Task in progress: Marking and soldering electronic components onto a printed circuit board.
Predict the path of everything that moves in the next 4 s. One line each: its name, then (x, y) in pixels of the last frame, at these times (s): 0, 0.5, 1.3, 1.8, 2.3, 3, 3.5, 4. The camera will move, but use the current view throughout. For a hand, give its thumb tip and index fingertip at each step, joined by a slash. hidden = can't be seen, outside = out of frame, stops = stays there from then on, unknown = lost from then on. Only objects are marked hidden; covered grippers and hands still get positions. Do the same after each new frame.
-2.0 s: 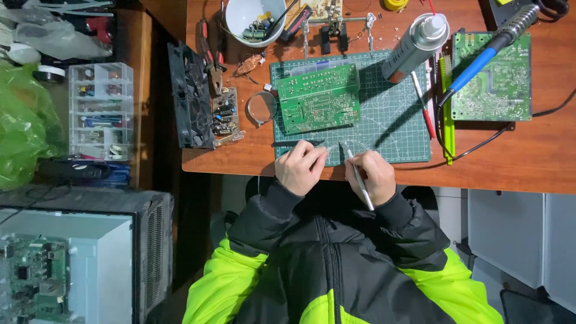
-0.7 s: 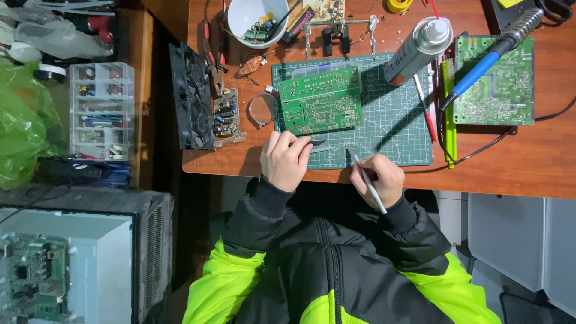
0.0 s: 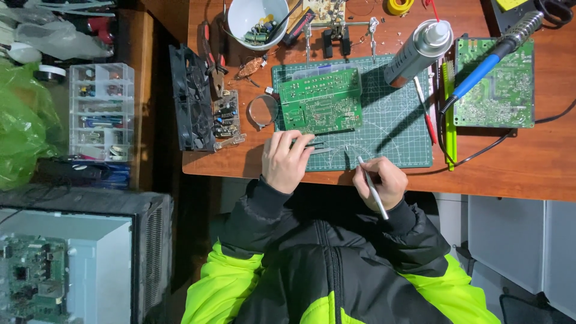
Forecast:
silver craft knife: (371, 185) (372, 187) (385, 161) (335, 131) (331, 138) (344, 132) stops
left hand: (312, 146)/(311, 139) (341, 112)/(342, 77) (354, 156)/(345, 149) (332, 145)/(333, 157) (330, 150)/(329, 162) stops
right hand: (360, 164)/(362, 167) (360, 165)/(362, 167) (372, 147)/(373, 135) (381, 122)/(410, 91) (382, 107)/(410, 81) (376, 104)/(401, 74) (378, 98)/(402, 69) (381, 107)/(390, 80)

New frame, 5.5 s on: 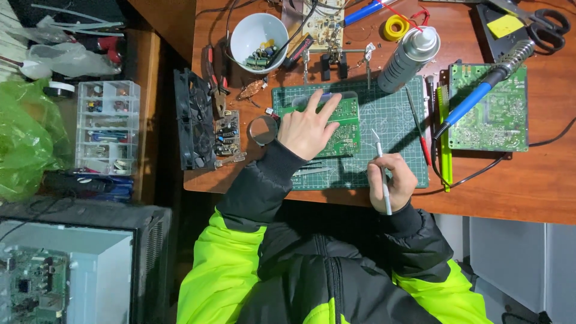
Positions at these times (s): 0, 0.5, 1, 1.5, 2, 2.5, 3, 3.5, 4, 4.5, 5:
silver craft knife: (383, 175) (389, 165) (387, 148) stops
black curved tweezers: (305, 163) (305, 165) (298, 168) (318, 177) (318, 184) (324, 178) (327, 178) (324, 172) (322, 170) (333, 149) (337, 141)
left hand: (335, 123)/(339, 95) (311, 166)/(312, 162) (305, 166)/(303, 165) (322, 174)/(327, 167) (329, 181)/(330, 174) (328, 176)/(331, 169) (329, 177)/(333, 171) (323, 170)/(326, 165) (324, 164)/(329, 161) (332, 145)/(338, 143) (337, 139)/(339, 136)
right hand: (372, 162)/(372, 164) (385, 154)/(382, 148) (400, 154)/(389, 138) (387, 153)/(380, 144) (388, 154)/(380, 147) (385, 152)/(380, 147) (383, 153)/(380, 147) (382, 154)/(381, 147) (382, 154)/(380, 148) (382, 154)/(381, 147) (390, 149)/(409, 128)

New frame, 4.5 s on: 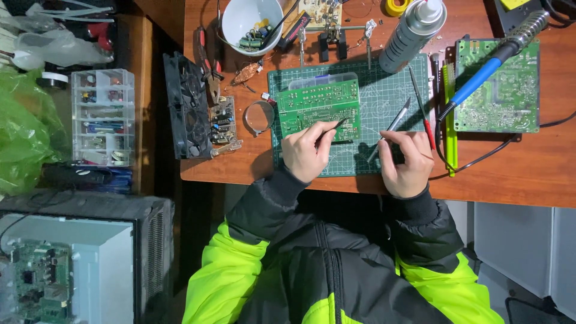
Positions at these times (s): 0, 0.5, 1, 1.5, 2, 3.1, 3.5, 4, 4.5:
black curved tweezers: (326, 131) (329, 124) (330, 122) (330, 121) (329, 123) (328, 119) stops
blue soldering iron: (485, 70) (485, 70) (485, 70) (478, 77) (435, 141) (426, 115) (428, 132) (427, 134) (432, 151)
left hand: (330, 130)/(336, 127) (335, 123)/(338, 121) (334, 123)/(337, 121) (332, 122)/(336, 119) (332, 123)/(335, 120) (331, 118)/(336, 116) stops
right hand: (382, 139)/(381, 132) (391, 133)/(411, 110) (405, 103)/(476, 89) (426, 92)/(497, 76) (403, 155)/(439, 150) (450, 114)/(420, 90) (421, 126)/(407, 105) (444, 132)/(411, 114) (418, 129)/(416, 141)

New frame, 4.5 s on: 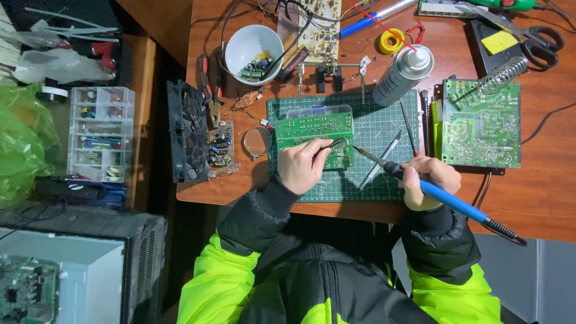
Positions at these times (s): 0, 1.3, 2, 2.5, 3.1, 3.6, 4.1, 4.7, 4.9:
right hand: (409, 163)/(407, 174) (400, 160)/(398, 167) stops

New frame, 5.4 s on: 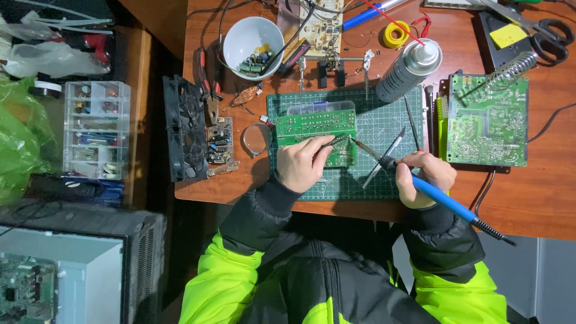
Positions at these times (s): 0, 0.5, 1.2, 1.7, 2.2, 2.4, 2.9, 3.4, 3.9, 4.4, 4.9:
blue soldering iron: (418, 182) (420, 183) (419, 184) (418, 184) (421, 186) (422, 187) (428, 187) (428, 186) (420, 185) stops
right hand: (402, 160)/(398, 164) (404, 162)/(400, 168) (402, 163)/(397, 167) (402, 162)/(397, 167) (403, 164)/(402, 171) (406, 164)/(404, 171) (411, 164)/(407, 169) (413, 162)/(409, 168) (402, 165)/(400, 168) stops

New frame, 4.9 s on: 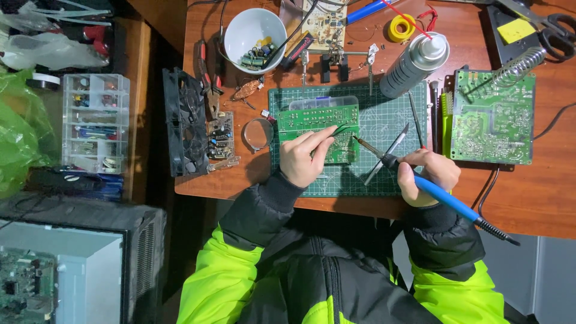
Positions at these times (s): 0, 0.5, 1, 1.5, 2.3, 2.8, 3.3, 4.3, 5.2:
right hand: (404, 160)/(399, 163) (404, 159)/(399, 163) (405, 158)/(401, 162) (404, 157)/(400, 161) (401, 156)/(399, 159) (404, 154)/(399, 159) (409, 156)/(405, 160) (401, 156)/(410, 155) (393, 160)/(401, 161)

